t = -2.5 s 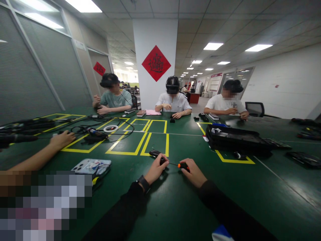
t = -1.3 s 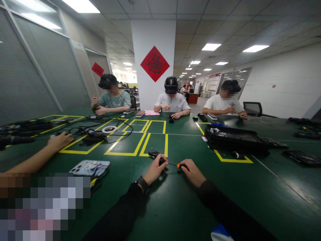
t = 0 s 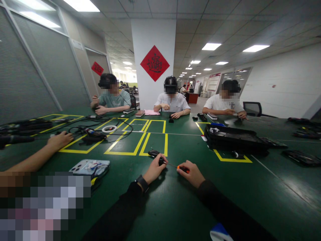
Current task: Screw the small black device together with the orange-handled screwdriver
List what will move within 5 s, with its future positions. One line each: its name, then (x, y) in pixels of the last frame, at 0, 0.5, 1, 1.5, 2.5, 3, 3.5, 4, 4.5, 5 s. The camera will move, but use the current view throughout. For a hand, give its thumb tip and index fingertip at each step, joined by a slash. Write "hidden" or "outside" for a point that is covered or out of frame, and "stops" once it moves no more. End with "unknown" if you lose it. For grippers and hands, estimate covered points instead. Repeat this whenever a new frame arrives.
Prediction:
small black device with white label: (161, 162) (160, 161) (161, 161) (160, 161) (160, 161) (172, 170) (206, 152) (259, 165) stops
left hand: (165, 164)/(167, 161) (165, 163)/(166, 160) (165, 163)/(166, 160) (166, 163)/(166, 160) (165, 157)/(165, 158) (167, 160)/(172, 158) (165, 162)/(160, 161) (167, 167)/(164, 166) (168, 165)/(165, 165) (175, 165)/(173, 163)
right hand: (179, 171)/(179, 168) (179, 169)/(179, 171) (181, 169)/(180, 169) (182, 169)/(182, 169) (180, 170)/(180, 162) (175, 176)/(171, 167) (204, 155)/(205, 149) (256, 166)/(259, 163) (224, 151)/(225, 144) (176, 168)/(174, 167)

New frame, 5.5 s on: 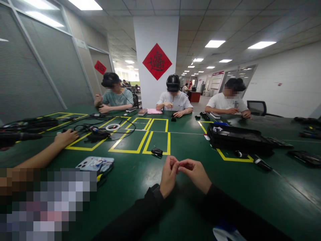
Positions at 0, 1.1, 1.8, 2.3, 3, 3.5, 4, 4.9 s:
orange-handled screwdriver: (186, 168) (186, 168) (186, 168) (186, 168) (186, 168) (186, 168) (183, 155) (180, 163)
small black device with white label: (263, 164) (263, 164) (262, 164) (261, 163) (262, 164) (251, 159) (260, 163) (260, 163)
small black device: (157, 153) (159, 152) (159, 153) (159, 152) (160, 153) (161, 154) (171, 163) (164, 155)
left hand: (179, 162)/(178, 164) (159, 149)/(157, 144) (158, 149)/(155, 147) (157, 149)/(156, 147) (159, 150)/(157, 149) (163, 157)/(160, 149) (172, 167)/(171, 158) (161, 147)/(168, 151)
right hand: (180, 167)/(179, 166) (270, 166)/(271, 167) (269, 167)/(270, 166) (267, 166)/(269, 166) (274, 166)/(271, 165) (245, 158)/(246, 155) (183, 160)/(183, 160) (180, 163)/(178, 168)

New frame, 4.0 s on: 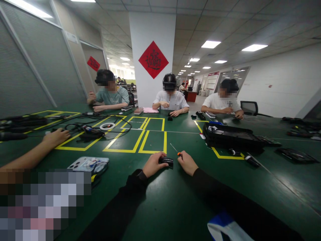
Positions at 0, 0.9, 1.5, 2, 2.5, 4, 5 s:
orange-handled screwdriver: (179, 154) (176, 162) (176, 165) (176, 164) (176, 162) (179, 161) (179, 162)
small black device: (167, 162) (160, 155) stops
left hand: (168, 166)/(167, 157) (157, 146)/(164, 150) (161, 149)/(165, 153) (161, 148)/(165, 152) (165, 153)/(165, 152) (167, 154)/(167, 156) (167, 155)/(167, 156)
right hand: (179, 158)/(179, 159) (176, 162)/(174, 167) (175, 167)/(174, 168) (176, 165)/(175, 167) (180, 163)/(178, 163) (180, 162)/(178, 162) (179, 165)/(179, 163)

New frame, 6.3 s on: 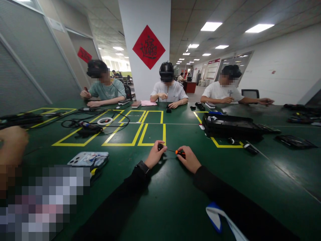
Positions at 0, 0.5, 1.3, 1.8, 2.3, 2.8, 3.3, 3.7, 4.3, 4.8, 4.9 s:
left hand: (166, 147)/(165, 143) (166, 147)/(165, 143) (166, 147)/(165, 143) (165, 147)/(165, 143) (168, 149)/(166, 145) (164, 143)/(166, 148) (162, 143)/(166, 148) (161, 142)/(165, 148) (167, 147)/(165, 148) stops

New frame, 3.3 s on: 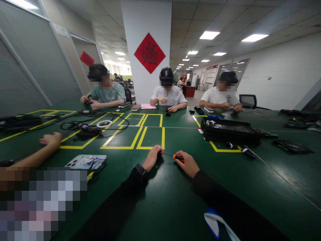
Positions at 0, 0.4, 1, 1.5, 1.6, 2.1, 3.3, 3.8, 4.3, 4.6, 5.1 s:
left hand: (160, 146)/(163, 152) (159, 146)/(163, 151) (165, 151)/(163, 151) (165, 151)/(163, 152) (164, 151)/(163, 151) (164, 152)/(163, 151) (163, 153)/(163, 151) (163, 152)/(163, 151) (159, 146)/(163, 151) stops

